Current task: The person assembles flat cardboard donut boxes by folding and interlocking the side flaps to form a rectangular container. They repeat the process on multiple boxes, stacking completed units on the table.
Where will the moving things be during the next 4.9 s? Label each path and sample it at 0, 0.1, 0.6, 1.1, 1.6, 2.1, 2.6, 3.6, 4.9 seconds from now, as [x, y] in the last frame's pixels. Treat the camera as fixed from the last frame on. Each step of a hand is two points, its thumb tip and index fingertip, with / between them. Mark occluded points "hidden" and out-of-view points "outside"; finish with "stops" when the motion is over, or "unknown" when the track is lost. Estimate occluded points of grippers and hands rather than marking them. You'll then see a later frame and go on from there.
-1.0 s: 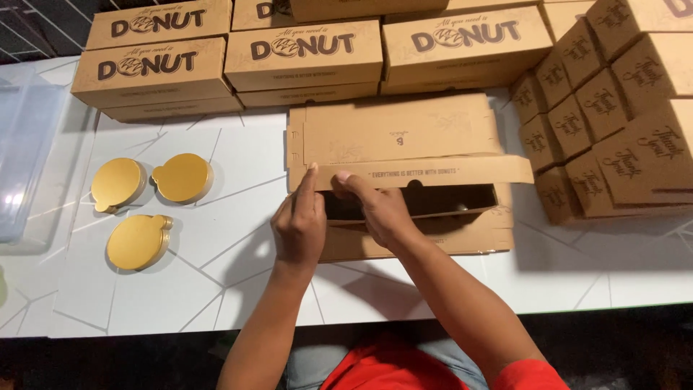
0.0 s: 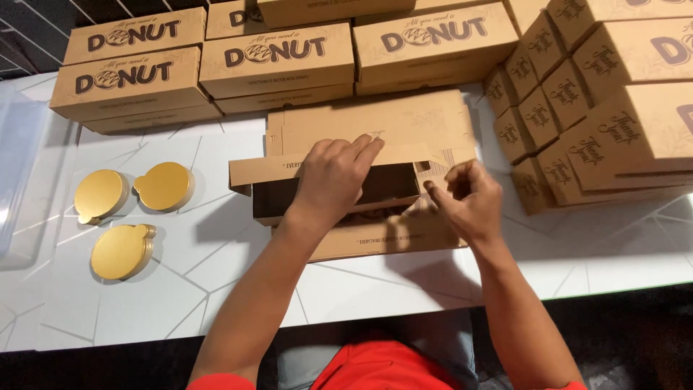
brown cardboard donut box: [336, 186] [337, 185] [334, 176] [334, 173] [329, 171] [330, 161] [328, 163] [329, 167] [356, 185]
left hand: [352, 161]/[378, 143] [352, 163]/[383, 140] [413, 139]/[429, 138] [424, 202]/[422, 199] [419, 160]/[419, 158] [408, 162]/[411, 163] [403, 166]/[402, 171] [384, 189]/[385, 194] [284, 234]/[299, 179]
right hand: [428, 184]/[443, 176] [426, 181]/[444, 150] [439, 150]/[432, 144] [431, 146]/[427, 143] [429, 150]/[430, 144] [428, 155]/[423, 154] [421, 158]/[422, 154] [412, 175]/[427, 156] [423, 211]/[414, 165]

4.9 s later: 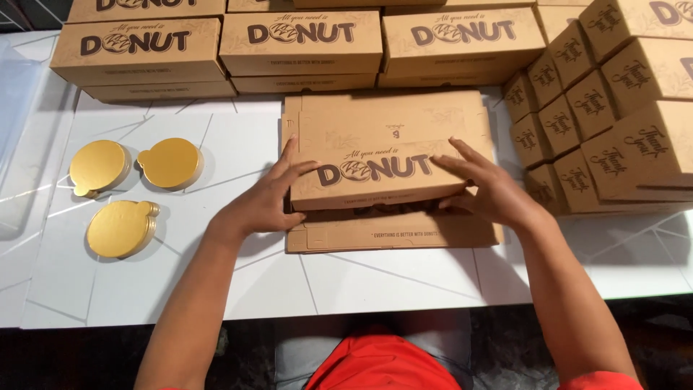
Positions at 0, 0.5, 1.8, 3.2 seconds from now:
brown cardboard donut box: [377, 175] [373, 177] [377, 178] [392, 146]
left hand: [299, 220]/[319, 165] [361, 210]/[355, 154] [337, 211]/[349, 158] [342, 180]/[328, 126]
right hand: [441, 207]/[437, 160] [377, 207]/[380, 162] [426, 196]/[425, 165] [440, 175]/[462, 135]

